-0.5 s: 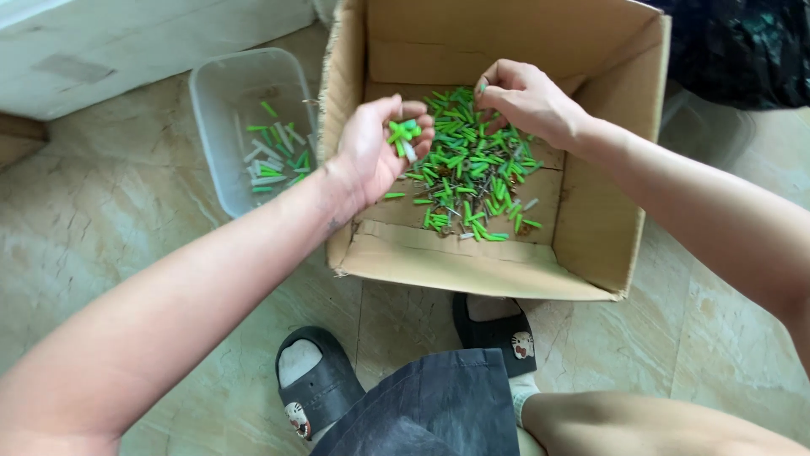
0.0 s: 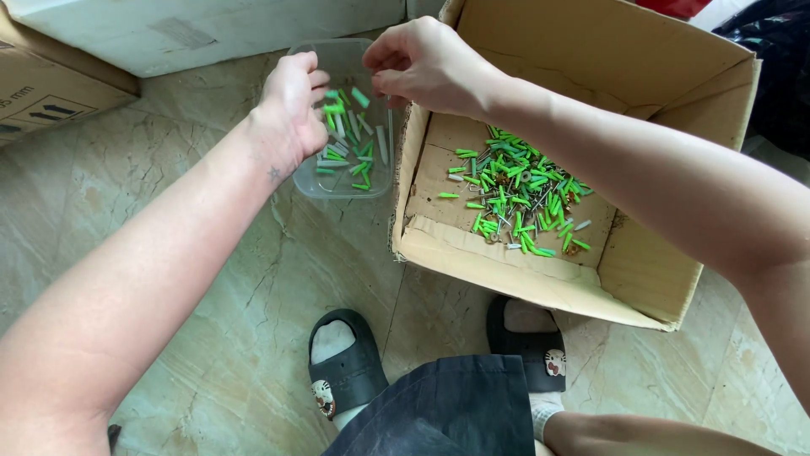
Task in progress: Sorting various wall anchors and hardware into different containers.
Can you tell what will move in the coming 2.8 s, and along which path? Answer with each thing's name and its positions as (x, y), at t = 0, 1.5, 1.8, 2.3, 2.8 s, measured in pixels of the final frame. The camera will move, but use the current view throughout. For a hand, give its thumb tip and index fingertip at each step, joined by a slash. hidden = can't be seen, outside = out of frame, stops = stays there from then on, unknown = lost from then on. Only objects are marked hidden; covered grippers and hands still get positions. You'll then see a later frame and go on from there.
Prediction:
handful of green and white wall anchors: (335, 114) (345, 138) stops
left hand: (316, 54)/(335, 67) (444, 158)/(451, 167) (442, 153)/(451, 164) (443, 145)/(462, 155) (436, 142)/(451, 153)
right hand: (376, 78)/(371, 67) (481, 187)/(481, 168) (487, 188)/(488, 166) (479, 122)/(478, 120) (482, 127)/(487, 117)

